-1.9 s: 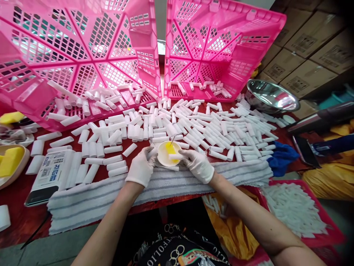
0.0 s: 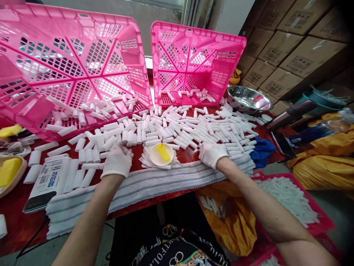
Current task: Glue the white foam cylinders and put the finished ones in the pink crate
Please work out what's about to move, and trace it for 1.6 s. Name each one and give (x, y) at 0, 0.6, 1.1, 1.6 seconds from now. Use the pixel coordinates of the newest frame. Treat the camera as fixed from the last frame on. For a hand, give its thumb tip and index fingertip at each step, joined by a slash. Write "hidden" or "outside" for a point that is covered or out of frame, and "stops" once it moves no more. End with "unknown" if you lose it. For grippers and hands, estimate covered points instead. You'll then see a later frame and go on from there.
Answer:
white foam cylinder: hidden (165, 150) (166, 153) (168, 159)
left hand: (133, 151)/(128, 145) (148, 157)/(145, 151) stops

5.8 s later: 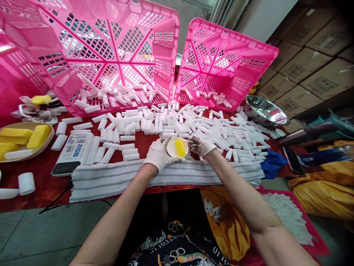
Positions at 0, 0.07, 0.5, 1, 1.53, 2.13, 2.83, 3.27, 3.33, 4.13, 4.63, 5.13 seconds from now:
thin metal pick: hidden hidden (205, 144) (187, 143) (190, 148) (198, 145) (193, 146) (191, 147) (189, 146) (186, 141) (180, 135) (182, 134)

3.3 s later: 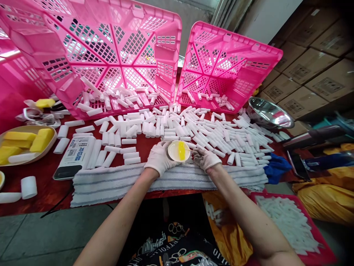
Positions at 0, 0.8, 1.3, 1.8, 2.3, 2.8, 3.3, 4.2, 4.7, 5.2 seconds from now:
thin metal pick: (191, 150) (188, 144) (181, 139) stops
white foam cylinder: (132, 160) (132, 160) (132, 160) (132, 160) (136, 160) (129, 161) (131, 161) (187, 176) hidden hidden
white foam cylinder: hidden hidden hidden (199, 149) (187, 147) hidden hidden (199, 176) hidden hidden
left hand: (181, 162)/(173, 143) (182, 163)/(172, 142) (182, 162)/(172, 142) (180, 163)/(174, 142) (141, 157)/(140, 152) (135, 162)/(130, 158) (138, 158)/(133, 155) (187, 160)/(186, 176) (188, 165)/(185, 163) (141, 153)/(136, 148)
right hand: (195, 147)/(196, 149) (193, 140)/(193, 141) (180, 131)/(180, 135) (203, 152)/(204, 152) (191, 146)/(188, 147) unknown

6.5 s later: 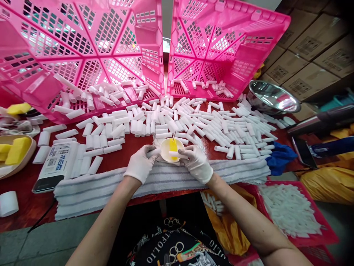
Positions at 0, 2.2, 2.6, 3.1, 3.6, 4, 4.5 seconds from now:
white foam cylinder: (112, 149) (122, 145) (145, 149) (145, 151) (149, 149) (149, 150) (169, 161)
white foam cylinder: hidden (198, 142) (181, 145) (172, 143) (175, 148) (173, 152) (181, 159)
left hand: (158, 154)/(155, 147) (132, 144)/(128, 138) (150, 150)/(145, 145) (152, 152)/(148, 146) (153, 146)/(153, 145) (153, 150)/(151, 146) (170, 164)/(169, 157)
right hand: (178, 157)/(178, 149) (202, 135)/(199, 135) (187, 139)/(182, 141) (176, 143)/(175, 139) (177, 150)/(175, 143) (177, 153)/(175, 149) (188, 151)/(185, 154)

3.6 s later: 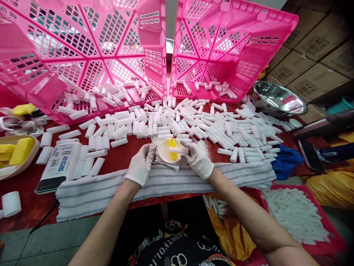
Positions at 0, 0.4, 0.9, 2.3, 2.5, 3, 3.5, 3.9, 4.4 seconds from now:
white foam cylinder: (151, 151) (151, 153) (172, 164) hidden hidden hidden hidden hidden hidden
white foam cylinder: (177, 150) (175, 154) (184, 162) hidden hidden hidden hidden hidden hidden
white foam cylinder: (119, 143) (119, 143) (119, 143) (121, 142) (126, 145) (153, 147) (155, 148) (152, 151) (169, 168)
white foam cylinder: hidden hidden hidden (186, 141) (186, 142) (175, 146) (175, 150) (176, 154) (182, 165)
left hand: (156, 149)/(155, 147) (155, 153)/(153, 148) (173, 167)/(171, 159) (124, 143)/(119, 138) (132, 146)/(127, 143) (158, 146)/(156, 144) (159, 147)/(156, 144) (157, 150)/(154, 147) (170, 170)/(167, 163)
right hand: (180, 153)/(178, 145) (179, 155)/(177, 151) (191, 153)/(188, 156) (189, 141)/(192, 144) (186, 144)/(188, 144) (179, 146)/(177, 143) (179, 153)/(179, 147) (180, 154)/(178, 151) (190, 158)/(187, 159)

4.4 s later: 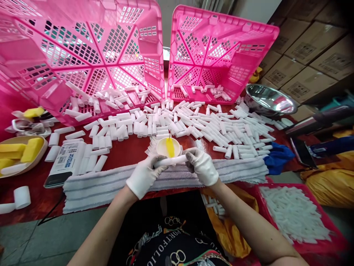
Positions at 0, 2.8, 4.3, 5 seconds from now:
white foam cylinder: hidden (146, 146) (152, 148) (167, 158)
white foam cylinder: hidden (187, 143) (177, 152) (180, 157)
left hand: (168, 164)/(166, 158) (151, 147)/(146, 142) (156, 148)/(153, 144) (172, 161)/(168, 156)
right hand: (186, 152)/(184, 155) (187, 142)/(187, 140) (178, 155)/(178, 147) (185, 149)/(185, 156)

